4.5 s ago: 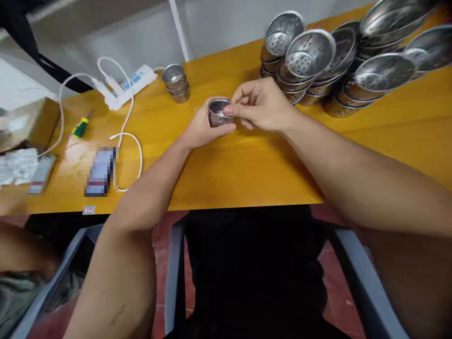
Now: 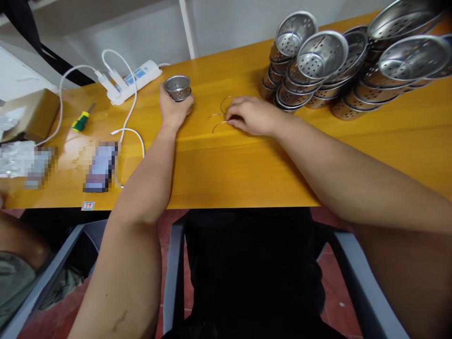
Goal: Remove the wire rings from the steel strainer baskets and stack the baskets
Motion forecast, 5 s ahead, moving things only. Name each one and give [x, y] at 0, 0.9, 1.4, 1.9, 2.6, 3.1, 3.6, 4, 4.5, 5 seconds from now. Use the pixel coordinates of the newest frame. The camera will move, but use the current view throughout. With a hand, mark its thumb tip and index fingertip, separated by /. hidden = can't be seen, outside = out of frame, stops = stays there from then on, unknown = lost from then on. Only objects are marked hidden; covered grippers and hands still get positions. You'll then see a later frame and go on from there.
small perforated steel basket: [177, 88] [179, 90] [171, 81] [201, 90] [192, 95] [193, 96] [193, 88] [204, 90] [214, 99] [219, 103]
small perforated steel basket: [181, 98] [185, 101] [174, 93] [200, 103] [196, 106] [196, 106] [189, 106] stops
thin curved wire ring: [218, 125] [223, 133] [223, 135] [222, 135] [234, 144] [232, 142] [233, 127] [233, 84] [230, 90] [229, 91]
left hand: [198, 93]/[174, 86] [194, 91]/[175, 83] [182, 87]/[163, 74] [219, 97]/[199, 77] [213, 94]/[193, 84] [213, 98]/[193, 82] [209, 98]/[187, 73] [216, 107]/[200, 74] [229, 115]/[213, 84] [232, 126]/[219, 88]
right hand: [228, 121]/[220, 122] [231, 126]/[228, 128] [227, 132]/[222, 135] [236, 138]/[229, 137] [244, 144]/[244, 143] [240, 143]/[241, 141] [226, 133]/[224, 124] [222, 87]/[236, 90] [216, 95]/[229, 94] [216, 98]/[229, 95]

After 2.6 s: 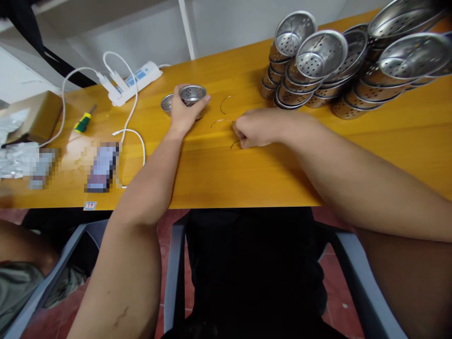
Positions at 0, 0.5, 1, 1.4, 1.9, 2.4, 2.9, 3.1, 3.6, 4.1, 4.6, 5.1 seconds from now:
small perforated steel basket: [192, 95] [193, 96] [194, 88] [204, 91] [214, 99] [219, 103] [213, 99] [213, 100] [215, 101] [213, 100] [210, 97] [211, 97]
thin curved wire ring: [234, 144] [232, 142] [234, 127] [233, 84] [230, 90] [229, 91] [221, 99] hidden hidden hidden hidden hidden
left hand: [213, 95]/[193, 84] [213, 98]/[193, 83] [209, 98]/[187, 73] [216, 107]/[200, 74] [229, 115]/[213, 85] [232, 126]/[219, 88] [223, 114]/[221, 92] [220, 113]/[221, 91] [230, 114]/[223, 90] [228, 114]/[218, 87] [224, 110]/[214, 81] [226, 106]/[211, 82]
right hand: [244, 144]/[244, 143] [240, 143]/[241, 141] [226, 133]/[224, 124] [222, 87]/[236, 90] [215, 96]/[229, 95] [215, 98]/[229, 96] [212, 98]/[224, 102] [213, 106]/[228, 104] [210, 109]/[231, 103] [212, 103]/[225, 94] [212, 118]/[216, 89] [213, 116]/[210, 94]

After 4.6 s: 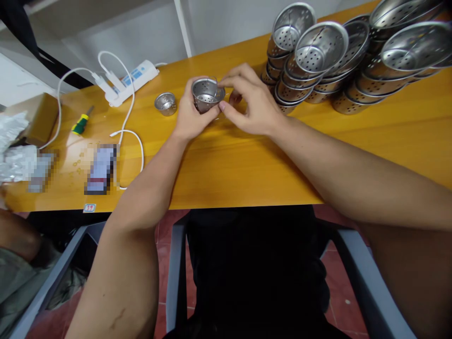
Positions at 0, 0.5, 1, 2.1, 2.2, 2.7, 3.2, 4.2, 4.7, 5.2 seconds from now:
small perforated steel basket: [208, 95] [208, 95] [211, 95] [238, 87] [238, 87] [244, 78] stops
small perforated steel basket: [185, 105] [185, 105] [185, 105] [185, 105] [185, 105] [199, 105] [196, 104] [201, 98] [203, 92] [203, 93]
thin curved wire ring: [220, 119] [220, 119] [220, 119] [220, 119] [220, 119] [220, 119] [222, 128] [236, 140] [223, 112] [221, 100]
left hand: [221, 108]/[211, 79] [224, 104]/[208, 80] [230, 106]/[212, 75] [212, 110]/[203, 80] [212, 113]/[201, 85] [211, 113]/[194, 89] [205, 115]/[195, 90] [211, 109]/[189, 76] [213, 109]/[197, 77] unknown
right hand: [209, 117]/[212, 86] [211, 115]/[207, 92] [207, 121]/[205, 103] [227, 86]/[228, 95] [226, 87]/[226, 93] [219, 117]/[210, 105] [222, 126]/[213, 126] [241, 144]/[241, 140] [218, 125]/[225, 115] [214, 109]/[226, 107]

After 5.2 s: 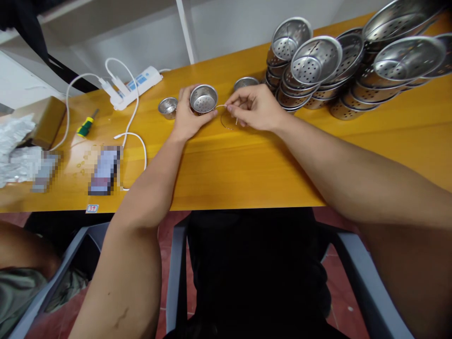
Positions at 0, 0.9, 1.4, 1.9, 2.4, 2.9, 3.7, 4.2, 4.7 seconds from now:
small perforated steel basket: [206, 99] [207, 100] [212, 105] [219, 107] [221, 108] [216, 108] [218, 108] [217, 107] [212, 104]
thin curved wire ring: [224, 106] [232, 91] [229, 92] [230, 97] [227, 101] hidden hidden hidden hidden
right hand: [216, 114]/[227, 112] [221, 96]/[234, 96] [218, 99]/[232, 96] [218, 102]/[233, 103] [214, 105]/[225, 103] [212, 111]/[229, 107] [210, 110]/[229, 108] [211, 107]/[225, 107] [209, 121]/[205, 108]

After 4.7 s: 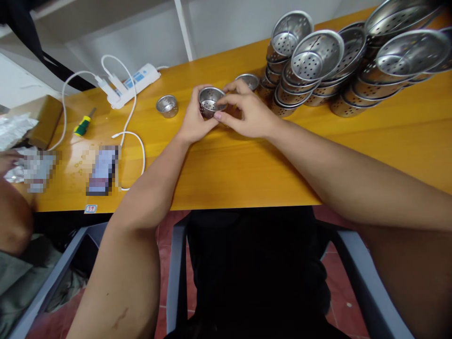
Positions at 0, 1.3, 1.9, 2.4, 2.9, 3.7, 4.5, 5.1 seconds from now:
small perforated steel basket: [211, 102] [245, 69] [245, 73] stops
small perforated steel basket: [167, 105] [167, 105] [183, 102] [194, 99] [200, 102] [199, 101] [199, 102] [203, 100]
thin curved wire ring: [222, 119] [222, 119] [222, 119] [224, 122] [236, 129] [236, 126] [237, 137] [230, 110]
left hand: [222, 117]/[214, 87] [220, 115]/[210, 86] [195, 92]/[191, 90] [206, 108]/[190, 82] [211, 112]/[196, 84] [207, 116]/[194, 86] [211, 112]/[195, 85] [216, 112]/[200, 82]
right hand: [208, 119]/[204, 106] [231, 87]/[230, 91] [216, 115]/[212, 101] [233, 128]/[224, 125] [246, 142]/[246, 141] [246, 125]/[243, 128] [244, 141]/[247, 137] [229, 117]/[230, 112]

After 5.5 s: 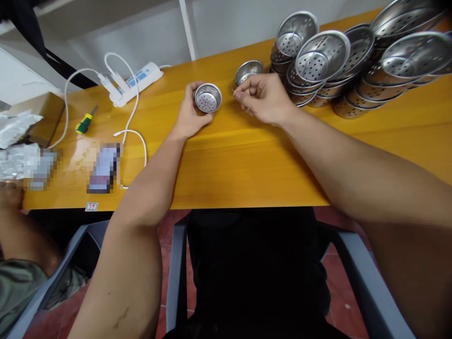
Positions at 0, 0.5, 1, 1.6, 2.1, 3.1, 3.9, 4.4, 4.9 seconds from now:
small perforated steel basket: [208, 98] [204, 101] [204, 97] [221, 104] [225, 107] [220, 106] [219, 104] [217, 102] [211, 99]
left hand: [218, 110]/[207, 81] [217, 112]/[205, 90] [223, 111]/[205, 86] [227, 124]/[220, 92] [232, 130]/[226, 91] [229, 125]/[226, 95] [229, 124]/[224, 91] [227, 118]/[221, 88] [219, 107]/[216, 83]
right hand: [226, 97]/[230, 99] [228, 92]/[232, 97] [223, 95]/[235, 97] [221, 98]/[229, 98] [219, 101]/[229, 96] [219, 106]/[234, 102] [219, 108]/[229, 99] [221, 96]/[228, 95] [218, 110]/[218, 97]

